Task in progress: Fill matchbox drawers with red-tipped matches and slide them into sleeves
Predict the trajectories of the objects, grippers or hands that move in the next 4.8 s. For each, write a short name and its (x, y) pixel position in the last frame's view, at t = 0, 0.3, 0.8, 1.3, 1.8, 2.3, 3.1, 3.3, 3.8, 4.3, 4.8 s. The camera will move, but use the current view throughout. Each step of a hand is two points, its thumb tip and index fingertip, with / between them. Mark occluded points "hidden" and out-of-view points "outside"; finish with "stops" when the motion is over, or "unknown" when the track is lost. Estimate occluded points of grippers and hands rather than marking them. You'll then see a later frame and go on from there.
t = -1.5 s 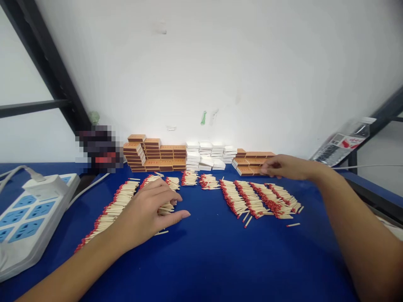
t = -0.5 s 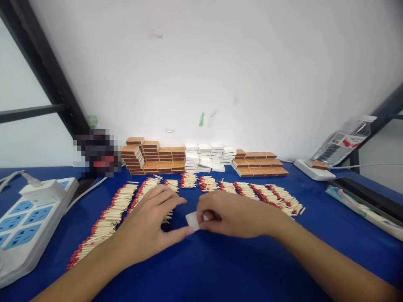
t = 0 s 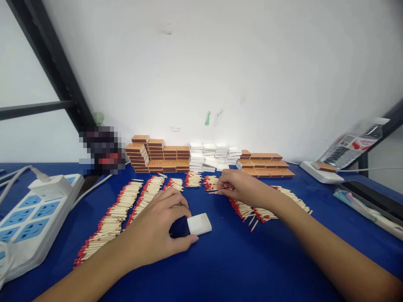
white matchbox drawer: (199, 224) (199, 223) (199, 223) (198, 223) (198, 219) (199, 222) (198, 218) (201, 220) (207, 231) (213, 248) (219, 252)
red-tipped match: (213, 193) (213, 194) (211, 198) (206, 202) (198, 225) (200, 226) (200, 226) (200, 226) (200, 226) hidden hidden
red-tipped match: (254, 226) (254, 226) (254, 226) (254, 226) (254, 226) (254, 226) (254, 226) (254, 226) (253, 227) (211, 237) hidden
left hand: (194, 236)/(191, 225) (193, 236)/(190, 225) (193, 235)/(191, 224) (193, 237)/(190, 224) (194, 228)/(191, 222) (194, 232)/(191, 223) (193, 228)/(191, 217) (195, 230)/(193, 218) (199, 236)/(197, 225) (208, 249)/(203, 237) (209, 249)/(206, 236)
right hand: (220, 190)/(220, 192) (221, 194)/(222, 196) (216, 194)/(216, 197) (208, 199)/(213, 204) (202, 214)/(204, 216) (232, 176)/(228, 180) (249, 195)/(259, 203) unknown

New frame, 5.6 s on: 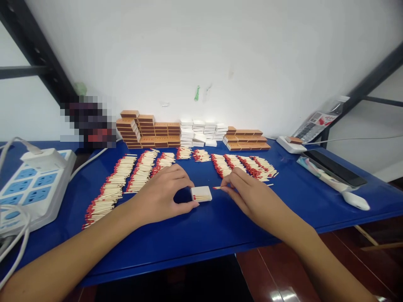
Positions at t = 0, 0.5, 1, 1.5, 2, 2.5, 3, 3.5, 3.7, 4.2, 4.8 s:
red-tipped match: hidden hidden (234, 180) (230, 198) (230, 182) (229, 181) (213, 189) hidden hidden hidden hidden
right hand: (223, 187)/(224, 190) (237, 174)/(236, 179) (236, 180)/(238, 185) (235, 194)/(226, 193) (234, 179)/(231, 181) (232, 179)/(230, 182) (217, 188)/(217, 191) (225, 182)/(223, 186) (237, 179)/(234, 181) (233, 179)/(232, 183) (227, 182)/(228, 186)

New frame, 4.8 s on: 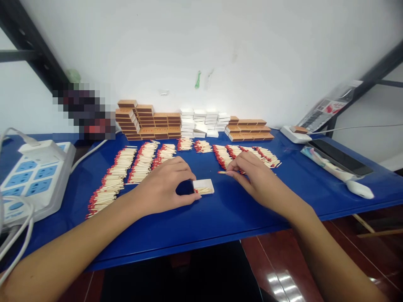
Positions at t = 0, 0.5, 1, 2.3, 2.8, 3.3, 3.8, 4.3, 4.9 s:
red-tipped match: (222, 173) (204, 185) hidden hidden hidden hidden hidden hidden hidden
red-tipped match: hidden hidden hidden hidden hidden hidden (233, 171) (212, 181) (201, 188)
right hand: (228, 172)/(230, 176) (217, 175)/(217, 179) (215, 184)/(213, 186) (234, 168)/(230, 170) (235, 168)/(235, 172) (235, 170)/(234, 173) (235, 170)/(234, 174) (218, 180)/(219, 183) (207, 187)/(201, 189)

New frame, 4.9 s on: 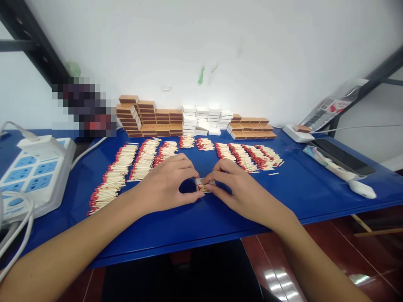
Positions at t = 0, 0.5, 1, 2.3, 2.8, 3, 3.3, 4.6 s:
red-tipped match: hidden hidden hidden hidden hidden hidden (231, 168) (206, 184)
right hand: (210, 185)/(204, 187) (210, 184)/(209, 188) (213, 181)/(205, 188) (225, 178)/(224, 183) (238, 162)/(237, 167) (236, 166)/(234, 169) (235, 165)/(234, 169) (212, 181)/(209, 187)

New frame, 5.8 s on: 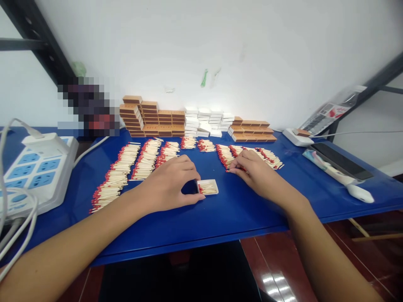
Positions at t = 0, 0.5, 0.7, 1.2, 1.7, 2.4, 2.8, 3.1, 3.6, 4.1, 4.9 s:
red-tipped match: (229, 171) (227, 172) (228, 172) (228, 173) (206, 186) hidden hidden hidden hidden hidden hidden
right hand: (232, 167)/(233, 172) (231, 169)/(235, 176) (233, 169)/(235, 175) (232, 171)/(235, 176) (210, 185)/(211, 190) (236, 168)/(234, 170) (236, 168)/(236, 174) (235, 170)/(237, 174) (230, 172)/(232, 176) (224, 169)/(224, 173) (237, 165)/(238, 171)

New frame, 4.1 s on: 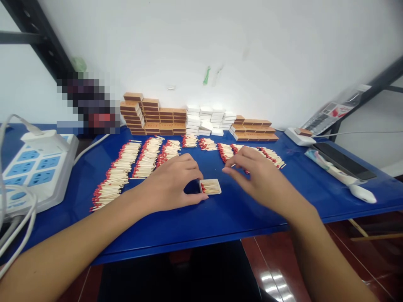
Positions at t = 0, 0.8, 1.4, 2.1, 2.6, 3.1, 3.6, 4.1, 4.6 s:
red-tipped match: hidden hidden (231, 167) (207, 181) hidden hidden hidden hidden hidden
right hand: (226, 168)/(225, 172) (238, 165)/(239, 170) (235, 166)/(234, 169) (215, 176)/(214, 180) (236, 164)/(235, 167) (235, 165)/(235, 169) (234, 166)/(232, 169) (227, 170)/(229, 173) (229, 167)/(228, 172)

